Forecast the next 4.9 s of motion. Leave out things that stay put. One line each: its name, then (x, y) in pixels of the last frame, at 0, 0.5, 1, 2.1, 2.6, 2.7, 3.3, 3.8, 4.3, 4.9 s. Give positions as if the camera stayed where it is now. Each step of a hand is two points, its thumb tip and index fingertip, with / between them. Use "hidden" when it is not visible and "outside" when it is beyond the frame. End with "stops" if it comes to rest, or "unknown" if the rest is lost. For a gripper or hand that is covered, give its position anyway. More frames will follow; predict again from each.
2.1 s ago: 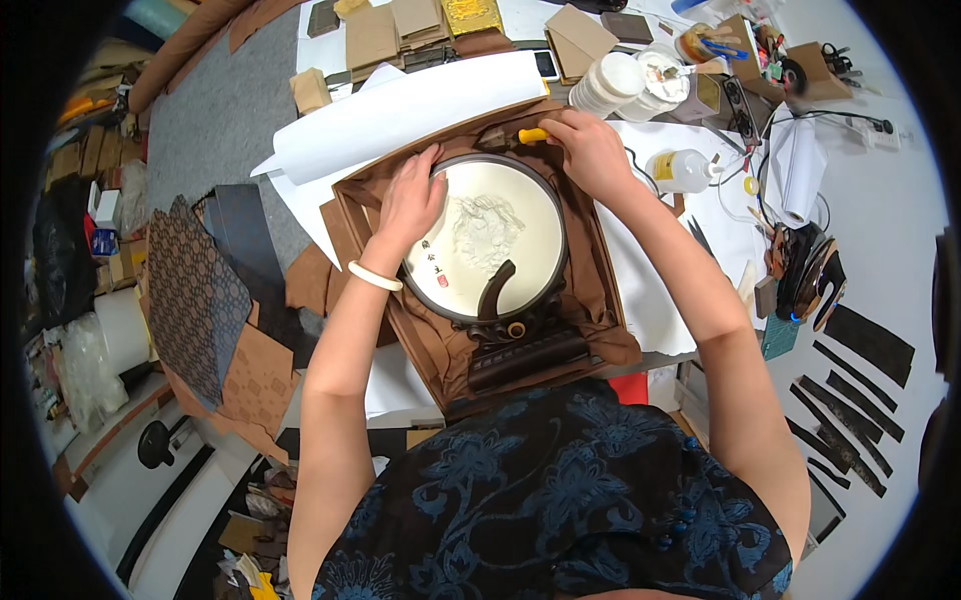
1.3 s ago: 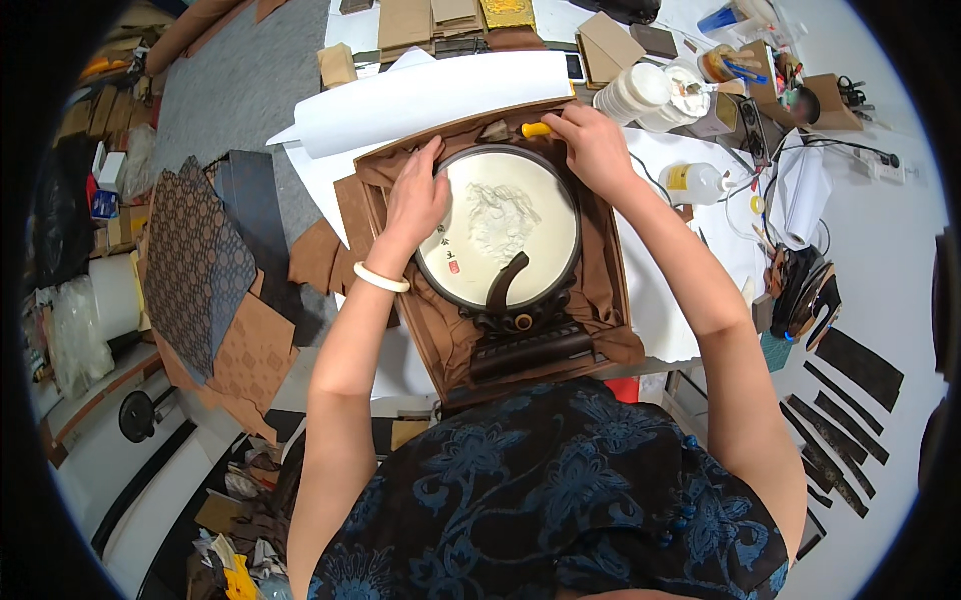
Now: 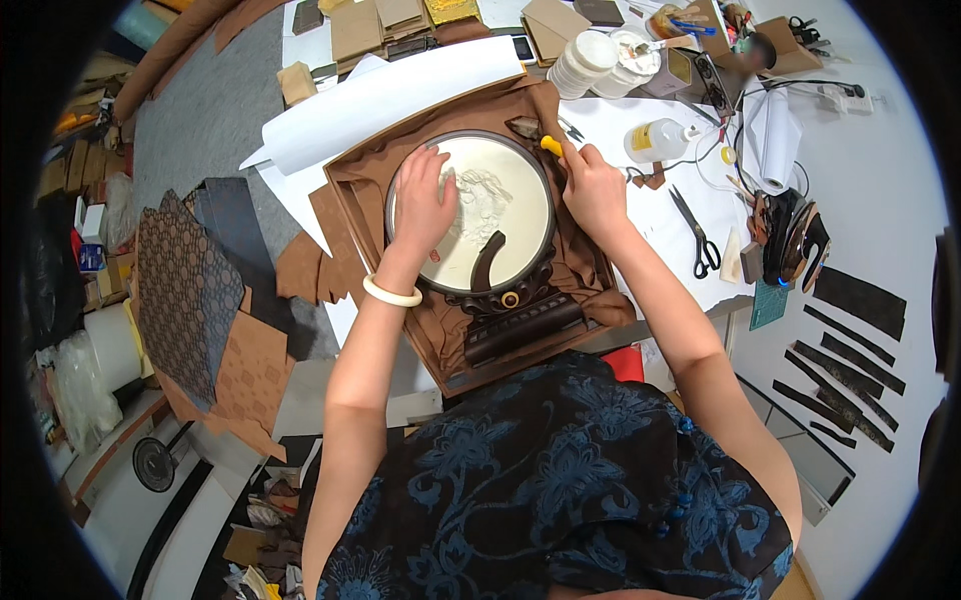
yellow-handled mini iron: (550, 144) (597, 152) (663, 162) (657, 188) (627, 230) (623, 227) (601, 227) (597, 230) (602, 230) (592, 239)
brown box holding a round white ornament: (471, 232) (471, 232) (481, 238) (481, 274) (484, 292) stops
brown lining fabric: (575, 249) (575, 249) (590, 269) (564, 322) (567, 337) (568, 336) (561, 345) (551, 342) stops
left hand: (450, 177)/(446, 157) (546, 212)/(536, 195) (567, 197)/(559, 194) (536, 379)/(536, 358) (573, 333)/(557, 323) (570, 329)/(558, 324) (585, 324)/(587, 304) (596, 313)/(578, 297) (604, 321)/(581, 292) (599, 328)/(574, 304)
right hand: (565, 164)/(563, 144) (611, 179)/(616, 159) (676, 188)/(672, 172) (676, 208)/(665, 191) (645, 228)/(638, 217) (641, 224)/(637, 215) (605, 216)/(603, 209) (599, 219)/(597, 213) (602, 218)/(600, 213) (592, 228)/(589, 224)

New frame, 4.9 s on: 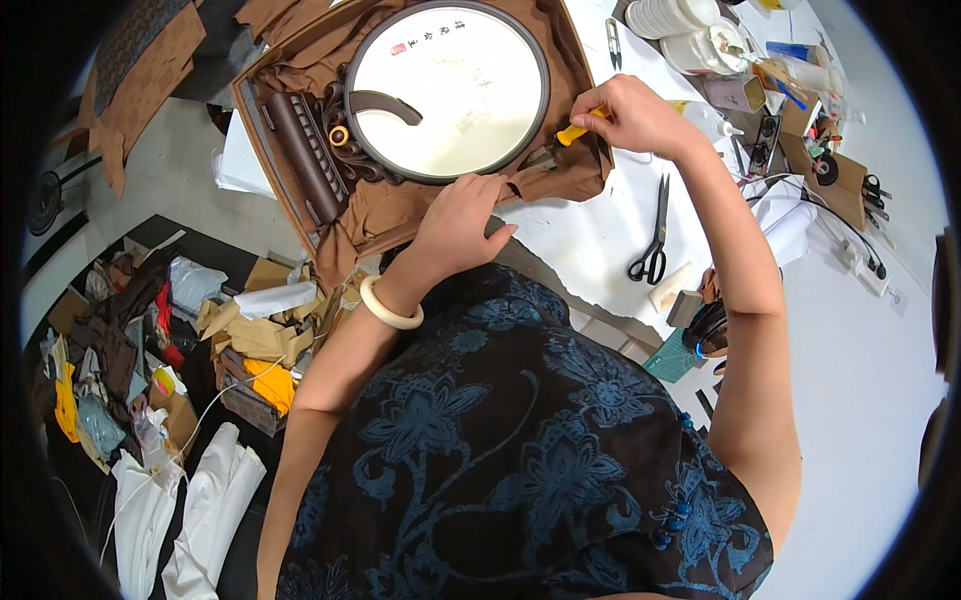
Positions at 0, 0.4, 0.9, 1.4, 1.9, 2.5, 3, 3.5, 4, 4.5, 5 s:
yellow-handled mini iron: (569, 133) (557, 143) (540, 138) (483, 173) (474, 185) (455, 190) (427, 198) (409, 194) (426, 182) (440, 169) (447, 160)
brown lining fabric: (451, 190) (454, 190) (463, 190) (454, 209) (452, 207) (442, 210) (434, 213) (424, 212) (438, 199) (431, 198) (436, 190)
left hand: (512, 230)/(502, 186) (509, 241)/(502, 196) (491, 253)/(475, 202) (461, 264)/(438, 213) (457, 263)/(436, 211) (428, 247)/(398, 207) (425, 259)/(398, 236) (426, 245)/(387, 214) (398, 213)/(379, 211) (396, 211)/(389, 214) (381, 225)/(380, 203)
right hand: (577, 121)/(577, 118) (564, 130)/(566, 127) (550, 123)/(553, 122) (495, 160)/(504, 160) (487, 173)/(498, 176) (468, 178)/(477, 180) (439, 201)/(456, 203) (422, 196)/(436, 196) (446, 183)/(452, 179) (461, 171)/(467, 167) (467, 161)/(473, 157)

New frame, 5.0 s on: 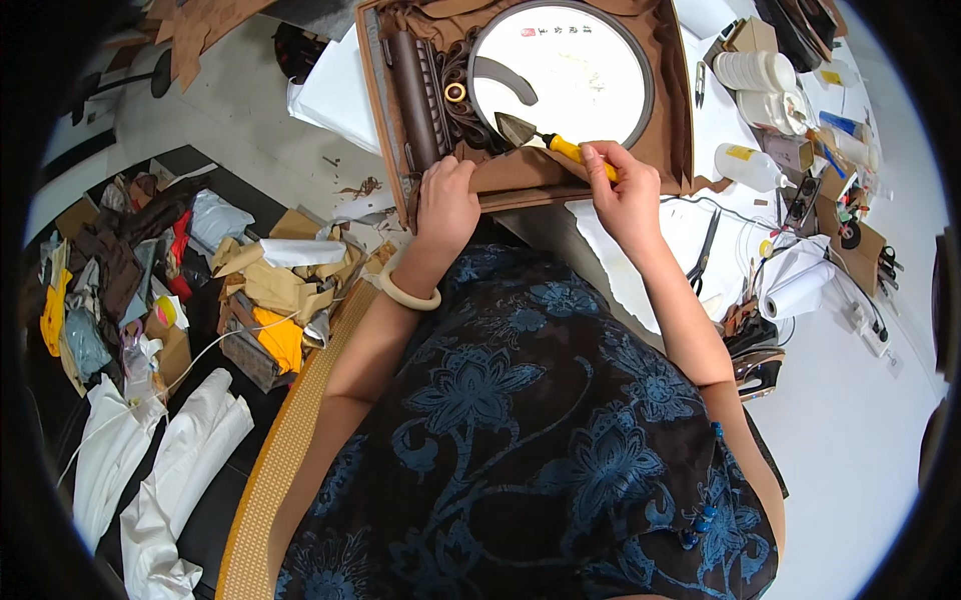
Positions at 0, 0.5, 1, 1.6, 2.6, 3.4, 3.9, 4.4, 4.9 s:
yellow-handled mini iron: (560, 144) (536, 156) (503, 161) (530, 147) (497, 157) (512, 177) (512, 179) (522, 176) (513, 175)
brown lining fabric: (524, 171) (524, 180) (513, 183) (525, 176) (513, 182) (542, 162) (544, 161) (548, 161) (536, 156)
left hand: (463, 191)/(466, 169) (479, 198)/(482, 184) (502, 198)/(493, 191) (483, 201)/(471, 194) (493, 197)/(482, 195) (496, 203)/(485, 201) (495, 203)/(485, 200) (496, 207)/(485, 198) (493, 208)/(475, 185)
right hand: (582, 149)/(582, 148) (555, 161)/(558, 159) (517, 167)/(527, 168) (550, 151)/(551, 150) (510, 163)/(519, 161) (527, 189)/(530, 180) (524, 193)/(532, 185) (537, 187)/(542, 182) (530, 181)/(534, 176)

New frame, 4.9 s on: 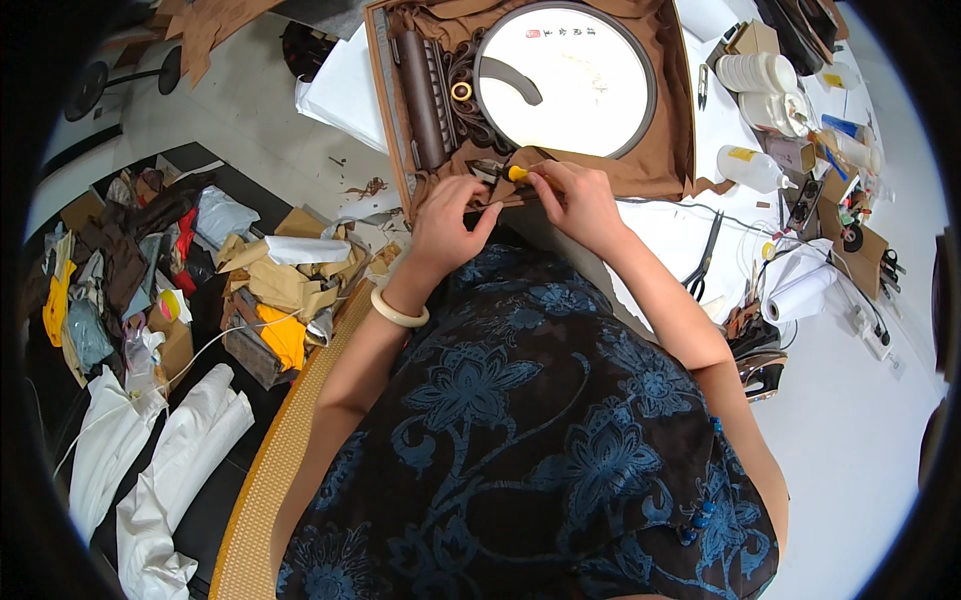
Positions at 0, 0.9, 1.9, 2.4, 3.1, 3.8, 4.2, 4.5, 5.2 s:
yellow-handled mini iron: (517, 174) (501, 149) (529, 144) (515, 151) (494, 150) (502, 164) (507, 156) (503, 164) (501, 166)
brown lining fabric: (539, 156) (519, 177) (521, 171) (519, 179) (513, 178) (509, 183) (507, 181) (509, 183) (500, 184)
left hand: (497, 207)/(479, 184) (511, 216)/(474, 193) (462, 191)/(450, 173) (476, 201)/(477, 180) (480, 201)/(477, 192) (485, 210)/(461, 183) (485, 222)/(458, 205) (449, 204)/(441, 183) (421, 205)/(430, 192)
right hand: (533, 179)/(537, 175) (516, 147)/(521, 145) (549, 145)/(548, 139) (531, 149)/(532, 145) (506, 147)/(510, 141) (518, 163)/(518, 157) (524, 158)/(523, 154) (520, 162)/(520, 162) (516, 165)/(516, 162)

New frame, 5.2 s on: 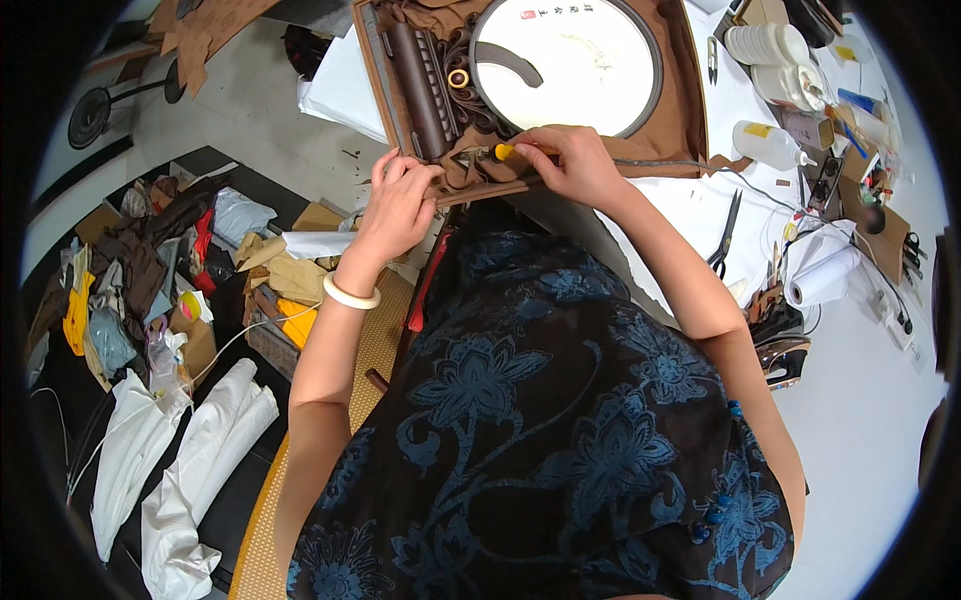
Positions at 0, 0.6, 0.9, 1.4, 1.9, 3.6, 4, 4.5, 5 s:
yellow-handled mini iron: (505, 151) (508, 150) (509, 148) (502, 148) (479, 160) (594, 136) (756, 192) (675, 129) (663, 98)
brown lining fabric: (506, 169) (504, 169) (502, 169) (499, 168) (480, 178) (555, 159) stops
left hand: (427, 194)/(436, 181) (432, 190)/(434, 188) (428, 199)/(433, 190) (443, 195)/(445, 179) (454, 207)/(442, 193) (490, 171)/(484, 149) (419, 55)/(412, 33) (627, 15)/(655, 23) (660, 26)/(660, 20)
right hand: (519, 150)/(520, 147) (522, 146)/(523, 144) (523, 146)/(524, 143) (517, 149)/(515, 145) (490, 167)/(498, 163) (622, 146)/(614, 140) (761, 212)/(753, 204) (674, 150)/(685, 147) (652, 129)/(666, 113)

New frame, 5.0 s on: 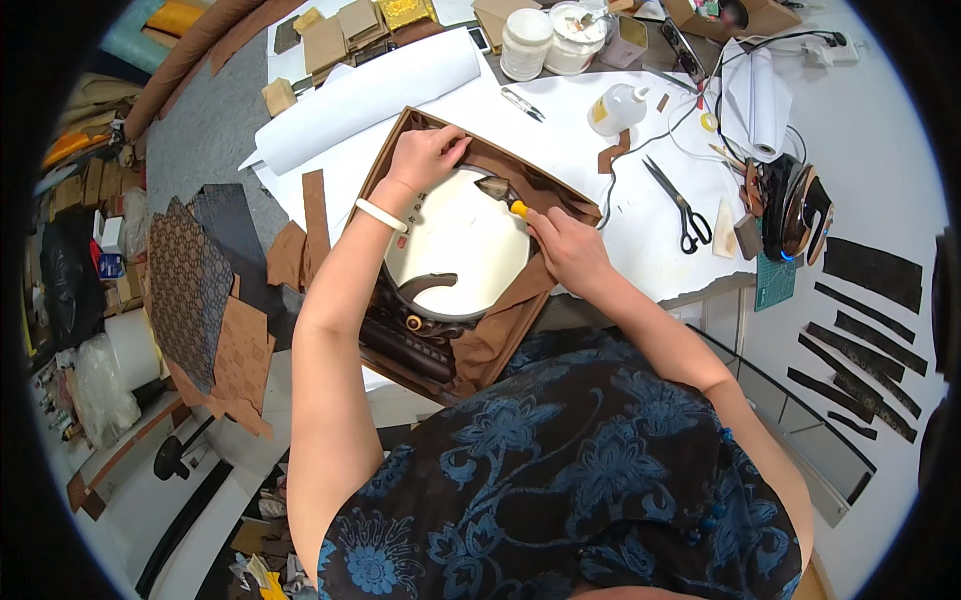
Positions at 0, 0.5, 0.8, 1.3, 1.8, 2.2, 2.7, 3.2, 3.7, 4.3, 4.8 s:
yellow-handled mini iron: (518, 207) (490, 160) (485, 155) (480, 156) (465, 146) (463, 142) (448, 137) (445, 143) (434, 147) (458, 153) (423, 162)
brown lining fabric: (518, 297) (528, 288) stops
left hand: (464, 144)/(460, 139) (426, 142)/(435, 125) (427, 146)/(421, 116) (409, 139)/(418, 119) (412, 118)/(414, 113) (400, 145)/(388, 125) (393, 189)/(374, 160) (370, 217)/(358, 205) (378, 221)/(363, 223) (384, 188)/(381, 185) (381, 182)/(377, 180)
right hand: (536, 234)/(530, 215) (503, 176)/(503, 168) (499, 160)/(496, 156) (497, 171)/(492, 162) (478, 145)/(476, 141) (480, 147)/(479, 143) (460, 130)/(458, 126) (460, 142)/(458, 137) (450, 143)/(447, 140) (482, 152)/(471, 149) (455, 156)/(439, 156)

